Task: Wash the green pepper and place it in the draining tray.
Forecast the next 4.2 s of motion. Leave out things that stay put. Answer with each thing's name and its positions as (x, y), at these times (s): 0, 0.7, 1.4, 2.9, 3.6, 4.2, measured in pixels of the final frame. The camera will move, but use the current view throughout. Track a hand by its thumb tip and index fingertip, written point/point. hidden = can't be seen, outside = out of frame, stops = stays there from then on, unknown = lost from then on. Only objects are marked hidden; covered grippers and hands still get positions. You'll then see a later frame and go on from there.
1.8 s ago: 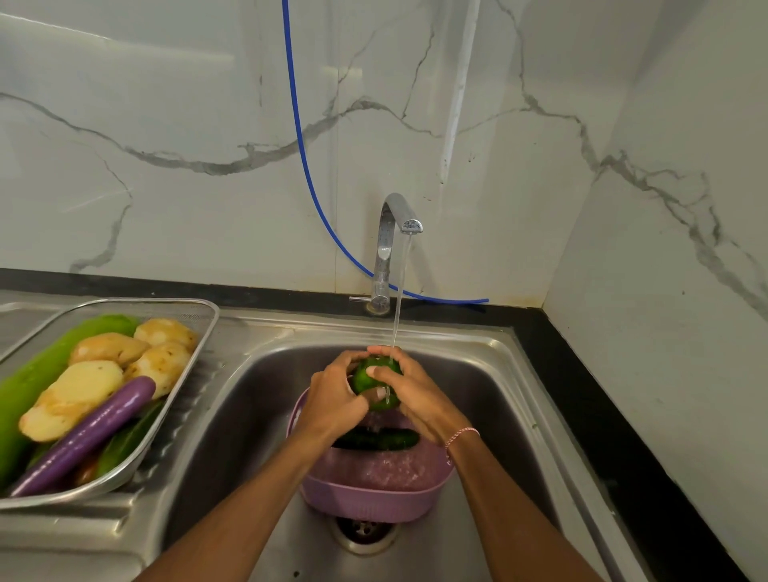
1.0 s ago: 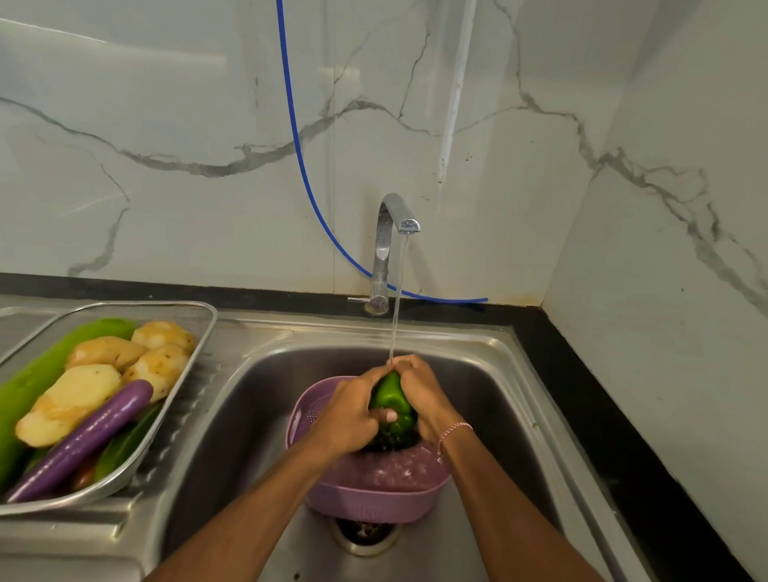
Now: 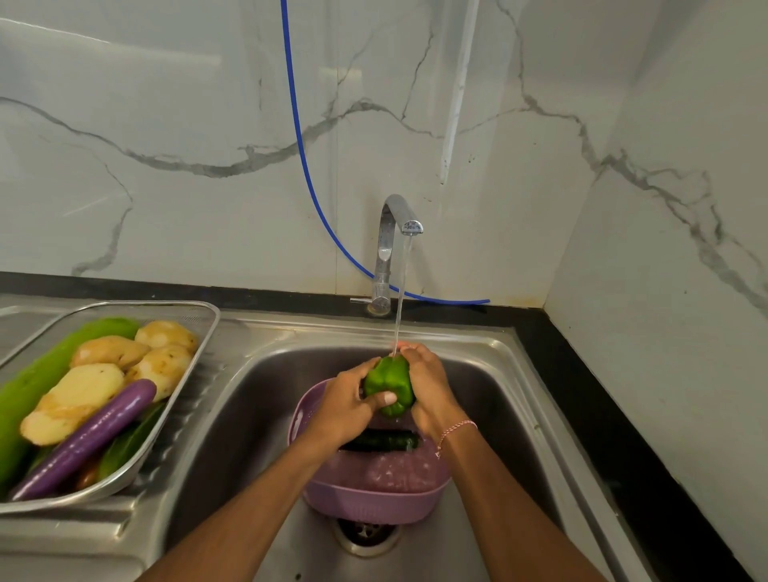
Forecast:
green bell pepper: (389, 384) (385, 387) (379, 389) (358, 391) (336, 358) (225, 316)
left hand: (392, 398)/(390, 363) (392, 403)/(381, 347) (383, 400)/(389, 372) (366, 394)/(349, 356) (349, 393)/(326, 323) (228, 303)/(202, 292)
right hand: (404, 349)/(390, 347) (396, 354)/(376, 348) (365, 383)/(363, 362) (402, 384)/(395, 386) (375, 348)/(371, 350) (314, 329)/(301, 327)

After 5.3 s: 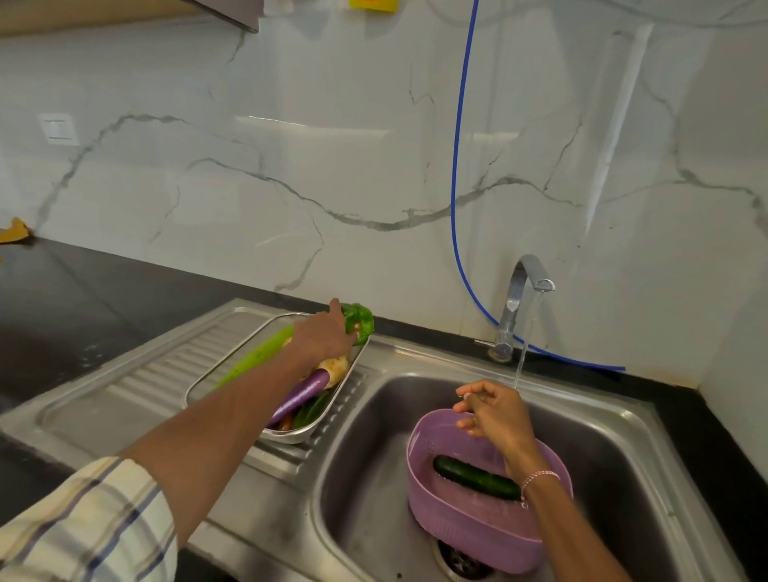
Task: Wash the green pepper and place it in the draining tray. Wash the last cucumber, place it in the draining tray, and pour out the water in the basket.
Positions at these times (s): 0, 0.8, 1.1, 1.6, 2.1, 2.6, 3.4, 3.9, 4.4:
dark green cucumber: (479, 479) (472, 479) (475, 470) (477, 421) (488, 427) (483, 429) (482, 431) (483, 414) (498, 431)
left hand: (356, 332)/(332, 301) (453, 446)/(466, 447) (458, 479)/(481, 451) (492, 437)/(473, 444) (494, 437)/(474, 414) (479, 435)/(479, 419) (484, 439)/(479, 428) (492, 423)/(490, 410) (485, 388)/(486, 379)
right hand: (469, 396)/(460, 394) (501, 514)/(492, 482) (488, 476)/(483, 474) (490, 396)/(490, 411) (515, 410)/(510, 438) (504, 403)/(510, 425) (504, 406)/(507, 429) (495, 397)/(496, 410) (491, 392)/(480, 406)

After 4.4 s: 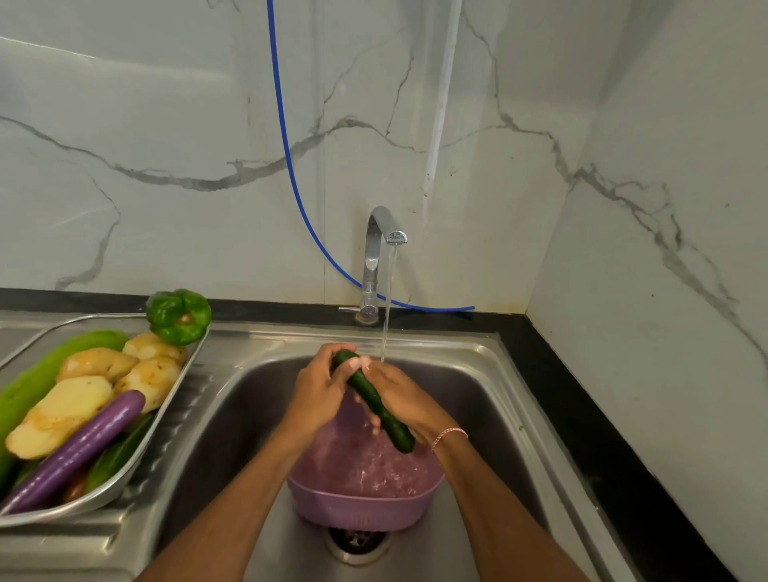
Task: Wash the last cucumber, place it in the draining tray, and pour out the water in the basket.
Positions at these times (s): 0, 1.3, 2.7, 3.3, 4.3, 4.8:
dark green cucumber: (373, 400) (377, 409) (357, 395) (343, 398) (330, 410) (326, 403)
left hand: (355, 358)/(355, 348) (385, 431)/(387, 355) (359, 400)/(349, 391) (330, 413)/(339, 393) (346, 394)/(345, 389) (336, 362)/(326, 374)
right hand: (361, 361)/(353, 377) (377, 345)/(375, 369) (389, 371)/(386, 392) (404, 384)/(396, 382) (376, 381)/(374, 369) (391, 340)/(384, 332)

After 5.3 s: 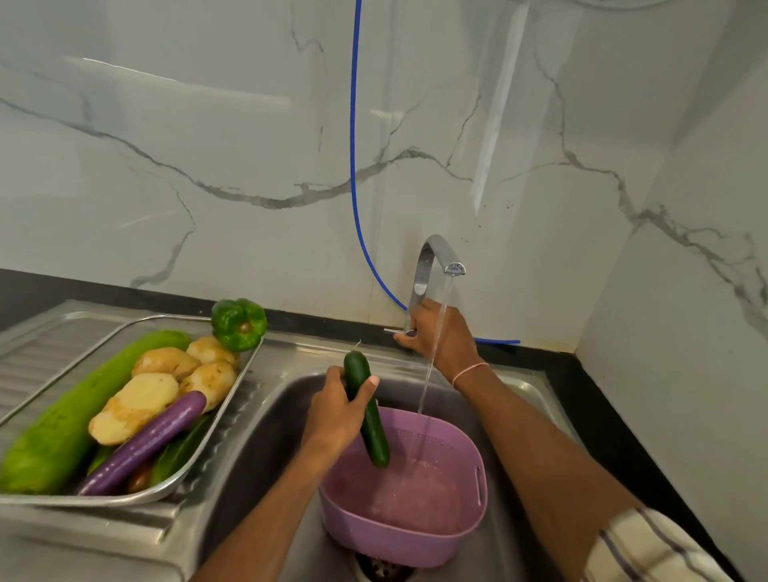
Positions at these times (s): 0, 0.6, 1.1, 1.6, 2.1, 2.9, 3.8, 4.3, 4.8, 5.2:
green bell pepper: (239, 324) (239, 324) (239, 324) (239, 324) (239, 324) (239, 324) (236, 313) (144, 322) (100, 364) (100, 367)
dark green cucumber: (366, 408) (367, 414) (392, 415) (391, 422) (322, 369) (185, 332) (196, 343) stops
left hand: (376, 373)/(358, 380) (384, 375)/(372, 383) (416, 437)/(403, 421) (361, 416)/(356, 399) (270, 353)/(264, 319) (68, 355)/(84, 326) (85, 384)/(102, 361) (69, 392)/(88, 363) (17, 351)/(49, 355) (25, 348)/(48, 347)
right hand: (397, 332)/(413, 322) (430, 356)/(425, 353) (410, 413)/(410, 394) (430, 411)/(430, 426) (340, 402)/(344, 380) (166, 335)/(193, 330) (199, 322)/(221, 302) (120, 338)/(120, 302) (86, 361)/(64, 335) (134, 367)/(86, 329)

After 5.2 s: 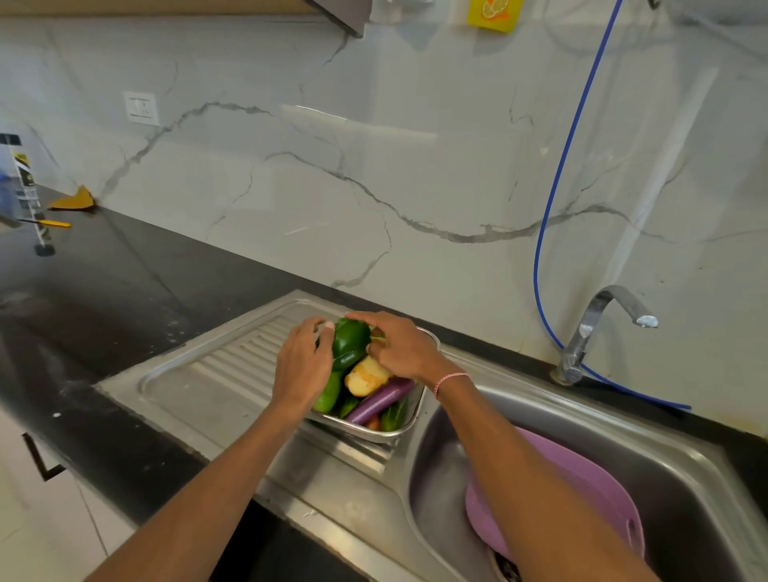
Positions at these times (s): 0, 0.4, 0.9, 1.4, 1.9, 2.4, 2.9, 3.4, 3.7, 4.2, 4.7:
pink plastic basket: (564, 499) (564, 499) (564, 499) (551, 507) (564, 475) (599, 447) (590, 446) (571, 447) (571, 468) (713, 441) outside
left hand: (327, 321)/(328, 322) (329, 324)/(324, 314) (469, 388)/(482, 389) (478, 454)/(470, 449) (485, 449)/(486, 444) (495, 454)/(496, 450) (491, 458)/(490, 451) (487, 457)/(491, 439) (496, 428)/(501, 418) (611, 341)/(592, 378) outside/(754, 406)
right hand: (375, 347)/(350, 315) (410, 345)/(397, 329) (554, 432)/(541, 432) (643, 547)/(638, 537) (644, 530)/(646, 516) (672, 547)/(688, 538) (665, 542)/(680, 539) (657, 525)/(668, 504) (667, 518)/(665, 507) outside outside

